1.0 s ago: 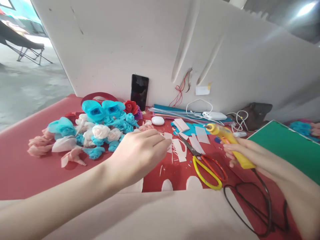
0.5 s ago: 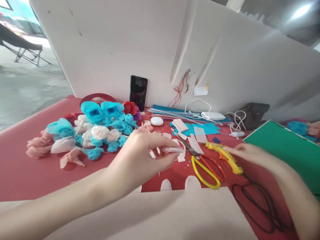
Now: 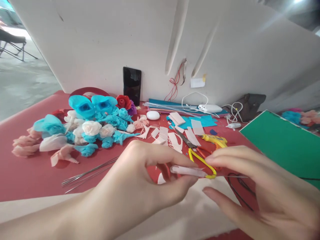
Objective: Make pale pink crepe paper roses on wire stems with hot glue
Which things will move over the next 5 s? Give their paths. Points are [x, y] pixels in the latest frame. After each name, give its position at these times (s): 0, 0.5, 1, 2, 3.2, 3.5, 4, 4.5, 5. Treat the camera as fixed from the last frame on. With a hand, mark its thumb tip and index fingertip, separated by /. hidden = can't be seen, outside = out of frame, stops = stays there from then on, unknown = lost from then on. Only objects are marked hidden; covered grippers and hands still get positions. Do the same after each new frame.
pale pink paper rosebud on wire stem: [188, 171] [192, 179] [191, 178] [193, 181] [188, 172] [181, 167] [180, 165] [172, 152] [170, 149]
left hand: [187, 177]/[215, 178] [189, 184]/[207, 192] [192, 186]/[209, 190] [198, 190]/[209, 196] [190, 180]/[204, 184] [193, 177]/[202, 182] [179, 169]/[191, 172] [171, 155]/[178, 155] [170, 152]/[177, 154]
right hand: [210, 178]/[212, 167] [209, 183]/[212, 189] [206, 198]/[209, 190] [205, 189]/[209, 186] [208, 187]/[207, 170] [203, 187]/[205, 169] [205, 161]/[210, 147] [203, 154]/[202, 149] [203, 147]/[206, 156]

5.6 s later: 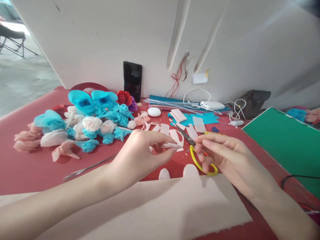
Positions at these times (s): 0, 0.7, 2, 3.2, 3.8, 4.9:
pale pink paper rosebud on wire stem: [171, 145] [171, 145] [163, 133] [198, 165] [203, 180] [193, 137]
left hand: [172, 149]/[179, 151] [172, 147]/[178, 149] [171, 137]/[171, 135] [189, 166]/[198, 158] [195, 176]/[202, 179] [169, 176]/[182, 178]
right hand: [204, 142]/[197, 144] [208, 136]/[222, 158] [196, 144]/[194, 138] [197, 161]/[187, 158] [197, 173]/[181, 173] [196, 149]/[194, 151]

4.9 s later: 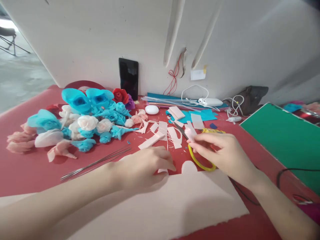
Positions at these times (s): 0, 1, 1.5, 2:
pale pink paper rosebud on wire stem: [190, 134] [184, 156] [181, 158] [185, 135]
left hand: [167, 173]/[180, 175] [164, 172]/[175, 178] [170, 180]/[176, 185] [170, 179]/[179, 186]
right hand: [193, 145]/[192, 148] [188, 163]/[196, 171] [184, 162]/[191, 171] [185, 141]/[184, 150]

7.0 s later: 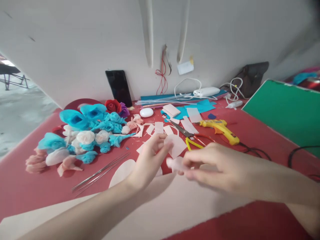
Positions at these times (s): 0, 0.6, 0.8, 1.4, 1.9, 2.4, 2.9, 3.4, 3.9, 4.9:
pale pink paper rosebud on wire stem: hidden [181, 141] [183, 145] [179, 145] [175, 145] [172, 147] [171, 144] [178, 141] [178, 148] [175, 167]
pale pink crepe paper petal: [175, 145] [174, 134] [177, 136] [181, 144] [181, 144] [180, 146] [177, 144] [175, 147] [177, 153] [181, 168]
left hand: [170, 142]/[173, 143] [166, 137]/[181, 143] [169, 145]/[181, 141] [179, 154]/[182, 166] [173, 155]/[177, 161] [173, 156]/[178, 165] [172, 154]/[177, 163] [162, 138]/[177, 135] [175, 159]/[182, 131] [180, 193]/[182, 197]

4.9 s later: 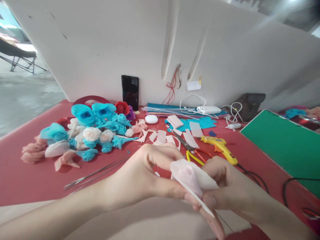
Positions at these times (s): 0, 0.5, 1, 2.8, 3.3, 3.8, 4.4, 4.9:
pale pink paper rosebud on wire stem: [189, 177] [186, 179] [190, 185] hidden [205, 195] [197, 195] [197, 191] [199, 195]
pale pink crepe paper petal: [195, 179] [194, 180] [194, 185] [199, 195] [203, 189] [202, 194] [202, 191] [204, 191]
left hand: [194, 203]/[201, 206] [192, 192]/[194, 196] [185, 179]/[198, 182] [193, 188]/[196, 210] unknown
right hand: [204, 204]/[199, 216] [191, 201]/[193, 202] [199, 191]/[198, 202] [208, 206]/[195, 191] [207, 200]/[202, 206] [208, 198]/[207, 211] [201, 196]/[193, 199] [209, 204]/[206, 211]

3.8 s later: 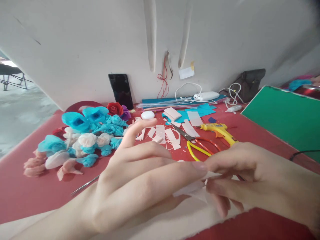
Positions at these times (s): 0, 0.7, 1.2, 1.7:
pale pink paper rosebud on wire stem: [193, 188] [191, 185] [195, 188] [201, 186]
pale pink crepe paper petal: [198, 187] [196, 184] [200, 183] [198, 180]
left hand: [188, 177]/[201, 167] [191, 172]/[196, 169] [186, 178]/[202, 174] [187, 180]/[186, 192]
right hand: [207, 188]/[206, 202] [197, 189]/[190, 191] [209, 194]/[206, 201] [203, 188]/[201, 199]

